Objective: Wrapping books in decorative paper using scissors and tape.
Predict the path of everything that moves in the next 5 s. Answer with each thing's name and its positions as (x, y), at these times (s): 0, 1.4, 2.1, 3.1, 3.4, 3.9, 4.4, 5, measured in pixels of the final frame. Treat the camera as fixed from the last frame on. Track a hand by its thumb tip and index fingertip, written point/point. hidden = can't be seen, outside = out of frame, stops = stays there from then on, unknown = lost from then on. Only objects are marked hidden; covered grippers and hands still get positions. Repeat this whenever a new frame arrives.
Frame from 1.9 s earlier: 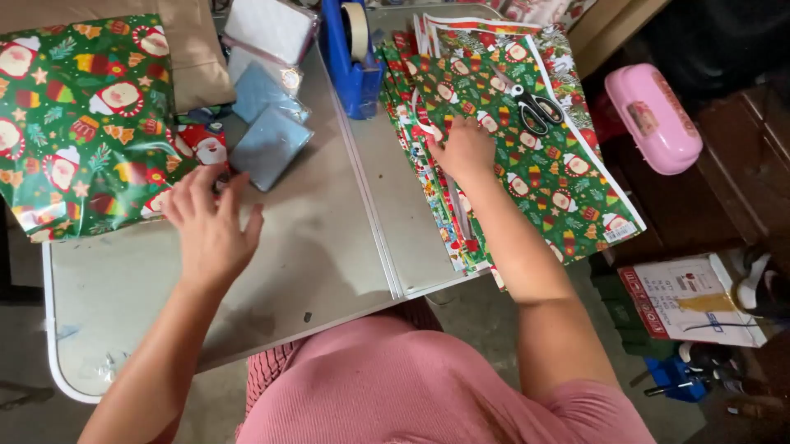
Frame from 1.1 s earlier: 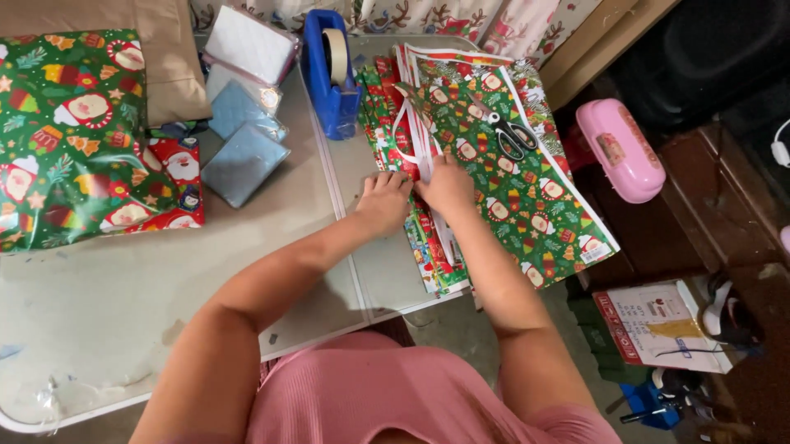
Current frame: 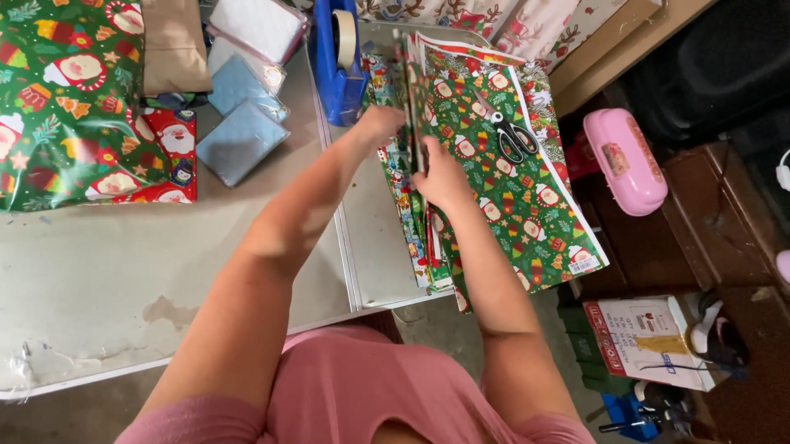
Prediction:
black and white scissors: (505, 128) (505, 128) (505, 128) (505, 128) (505, 128) (505, 128) (505, 128) (531, 136)
poinsettia wrapping paper sheet: (417, 136) (417, 136) (413, 166) (429, 162) (314, 155) (421, 187) (472, 197) (433, 184)
left hand: (403, 116)/(403, 110) (404, 106)/(399, 109) (402, 124)/(422, 119) (411, 71)/(393, 90) (283, 55)/(287, 55) (375, 109)/(376, 108) (383, 206)/(378, 161) (411, 313)/(425, 285)
right hand: (416, 176)/(420, 143) (395, 188)/(413, 165) (427, 167)/(432, 166) (421, 168)/(418, 150) (407, 161)/(409, 135) (439, 221)/(448, 195) (521, 224)/(537, 210) (531, 143)/(533, 131)

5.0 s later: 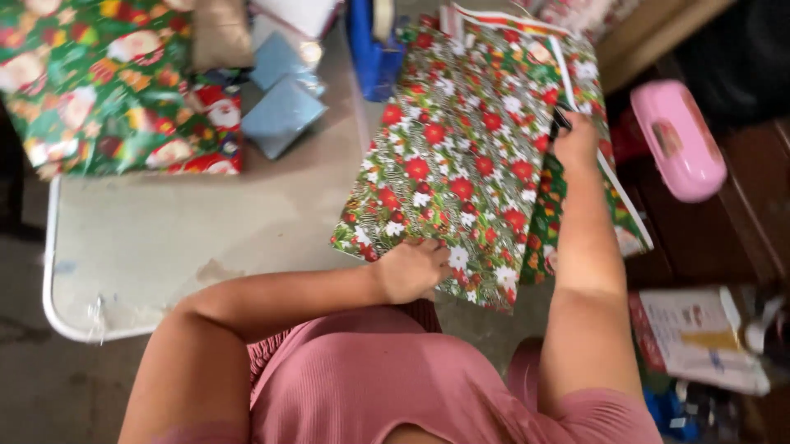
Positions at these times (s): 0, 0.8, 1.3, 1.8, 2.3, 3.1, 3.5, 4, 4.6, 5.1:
black and white scissors: (562, 118) (593, 231) (568, 207) (751, 193) (776, 349) (503, 353) (500, 314) (497, 311) stops
poinsettia wrapping paper sheet: (451, 166) (456, 159) (451, 172) (484, 197) (540, 173) (510, 181) (500, 183) stops
left hand: (429, 298)/(444, 271) (439, 251)/(446, 243) (452, 279)/(471, 278) (439, 204)/(394, 121) (426, 160)/(462, 162) (458, 243)/(466, 236) (450, 249)/(463, 237) (447, 252)/(459, 241) stops
right hand: (563, 126)/(565, 114) (573, 271)/(587, 248) (521, 236)/(559, 199) (777, 179)/(787, 204) (764, 370)/(748, 324) (465, 389)/(472, 342) (486, 348)/(464, 320) (479, 344)/(460, 324) (470, 339)/(456, 329) (464, 335)/(454, 331)

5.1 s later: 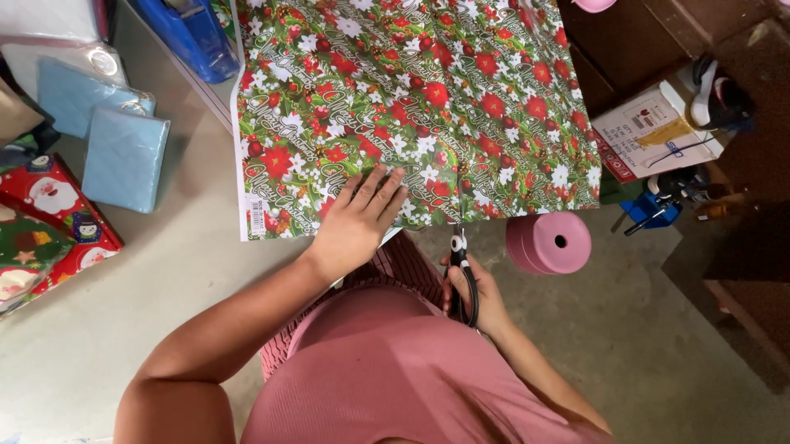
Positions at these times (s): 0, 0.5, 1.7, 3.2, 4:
black and white scissors: (459, 250) (461, 241) (467, 237) (477, 212) (483, 176)
left hand: (394, 210)/(404, 189) (395, 212)/(408, 192) (398, 218)/(414, 199) (409, 228)/(424, 209) (419, 237)/(432, 218)
right hand: (450, 268)/(440, 266) (448, 257)/(441, 255) (447, 236)/(449, 237) (457, 212)/(456, 207) (471, 168)/(461, 161)

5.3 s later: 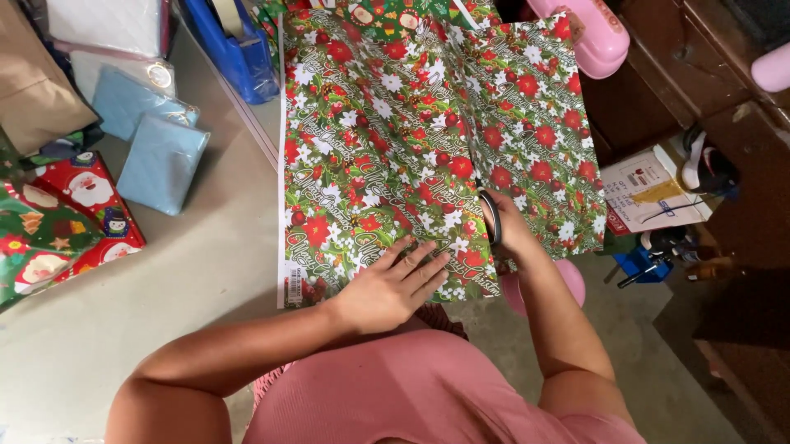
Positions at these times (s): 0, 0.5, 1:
black and white scissors: (486, 203) (486, 191) (485, 179)
right hand: (479, 204)/(472, 209) (478, 187)/(471, 189) (475, 172)/(467, 172)

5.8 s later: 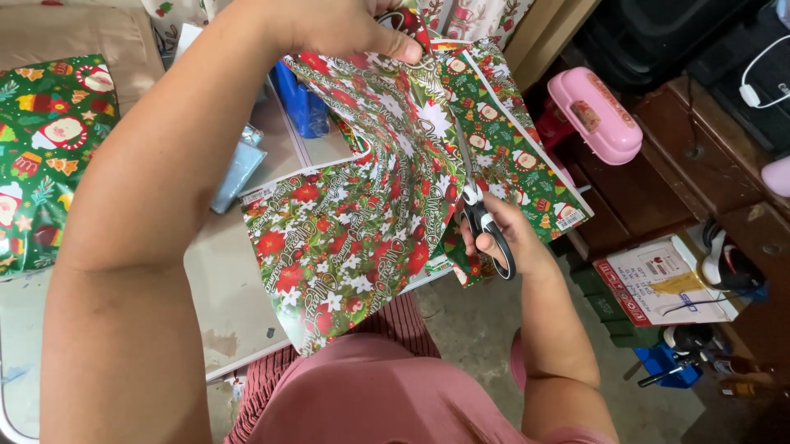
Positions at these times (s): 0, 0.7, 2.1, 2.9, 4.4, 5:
black and white scissors: (475, 201) (476, 200) (475, 196) (472, 196) (460, 192) (458, 192)
poinsettia wrapping paper sheet: (364, 191) (364, 191) (355, 203) (354, 204) (352, 211) (351, 213)
left hand: (419, 55)/(378, 32) (414, 55)/(357, 34) (422, 77)/(403, 70) (417, 80)/(443, 49) (405, 113)/(440, 75) (403, 115)/(435, 80)
right hand: (479, 241)/(467, 227) (482, 237)/(469, 227) (478, 231)/(461, 215) (475, 232)/(455, 215) (459, 229)/(457, 218) (451, 228)/(458, 221)

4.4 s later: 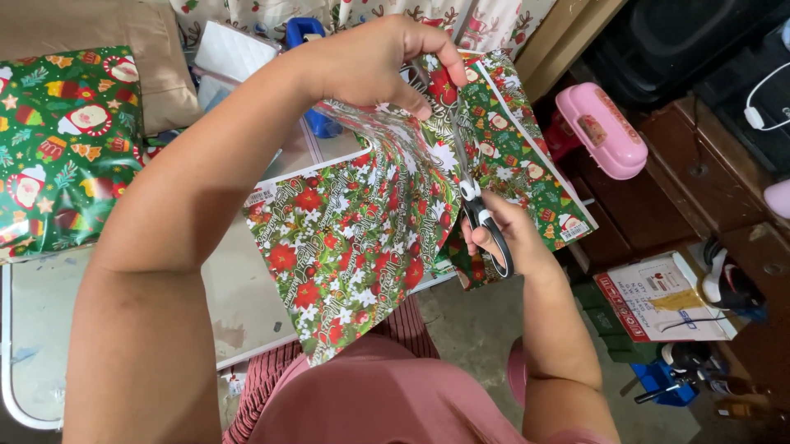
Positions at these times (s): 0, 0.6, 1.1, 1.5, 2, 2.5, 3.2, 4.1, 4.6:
black and white scissors: (473, 197) (470, 197) (469, 195) (467, 191) (471, 194) (466, 193) (461, 193) (441, 165) (461, 142)
poinsettia wrapping paper sheet: (368, 210) (367, 212) (363, 216) (359, 220) (355, 217) (357, 220) (360, 226) (329, 227) hidden
poinsettia wrapping paper piece: hidden hidden hidden hidden hidden hidden hidden (519, 199) (504, 191)
left hand: (425, 117)/(461, 82) (423, 119)/(456, 87) (423, 132)/(457, 97) (425, 137)/(456, 107) (429, 121)/(456, 104) (429, 135)/(456, 117) (425, 146)/(452, 130) (257, 150)/(281, 99) unknown
right hand: (471, 233)/(468, 222) (462, 232)/(468, 225) (462, 229)/(467, 224) (461, 225)/(468, 219) (465, 224)/(474, 225) (462, 227)/(465, 218) (456, 228)/(459, 220) (450, 188)/(458, 158) (455, 158)/(470, 144)

